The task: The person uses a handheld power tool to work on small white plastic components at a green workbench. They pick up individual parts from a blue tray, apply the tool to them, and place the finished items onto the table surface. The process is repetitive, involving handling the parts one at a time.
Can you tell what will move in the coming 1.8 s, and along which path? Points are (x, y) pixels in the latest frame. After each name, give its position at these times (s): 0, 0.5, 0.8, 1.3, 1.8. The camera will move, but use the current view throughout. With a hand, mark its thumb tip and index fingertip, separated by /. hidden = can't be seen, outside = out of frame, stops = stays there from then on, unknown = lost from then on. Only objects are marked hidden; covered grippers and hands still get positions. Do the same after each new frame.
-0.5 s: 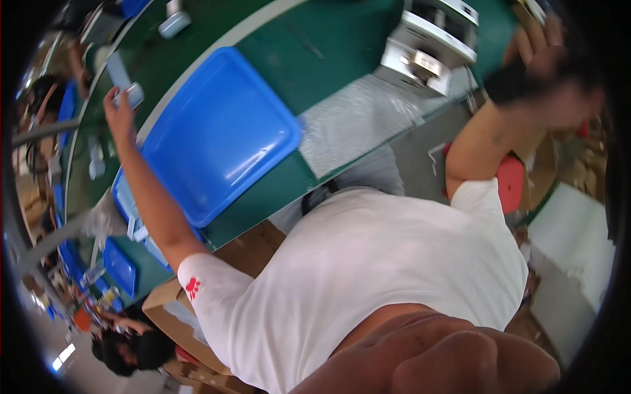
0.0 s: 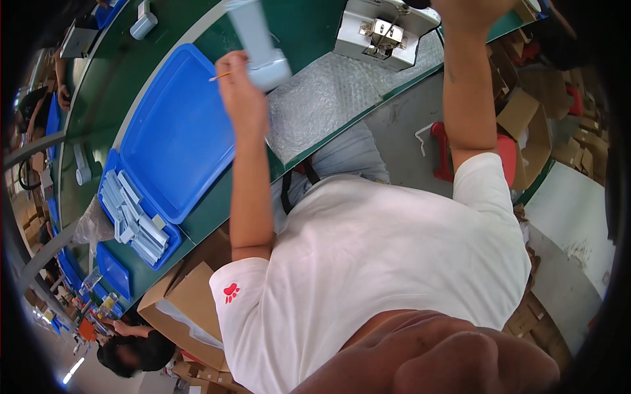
light blue plastic housing: (258, 47) (348, 74) (347, 74) (347, 72) (345, 69)
black electric screwdriver: (418, 3) (414, 3) (413, 2) (418, 8) (404, 22)
small cotton swab: (221, 76) (301, 92) stops
left hand: (229, 56)/(245, 54) (313, 78)/(324, 72) stops

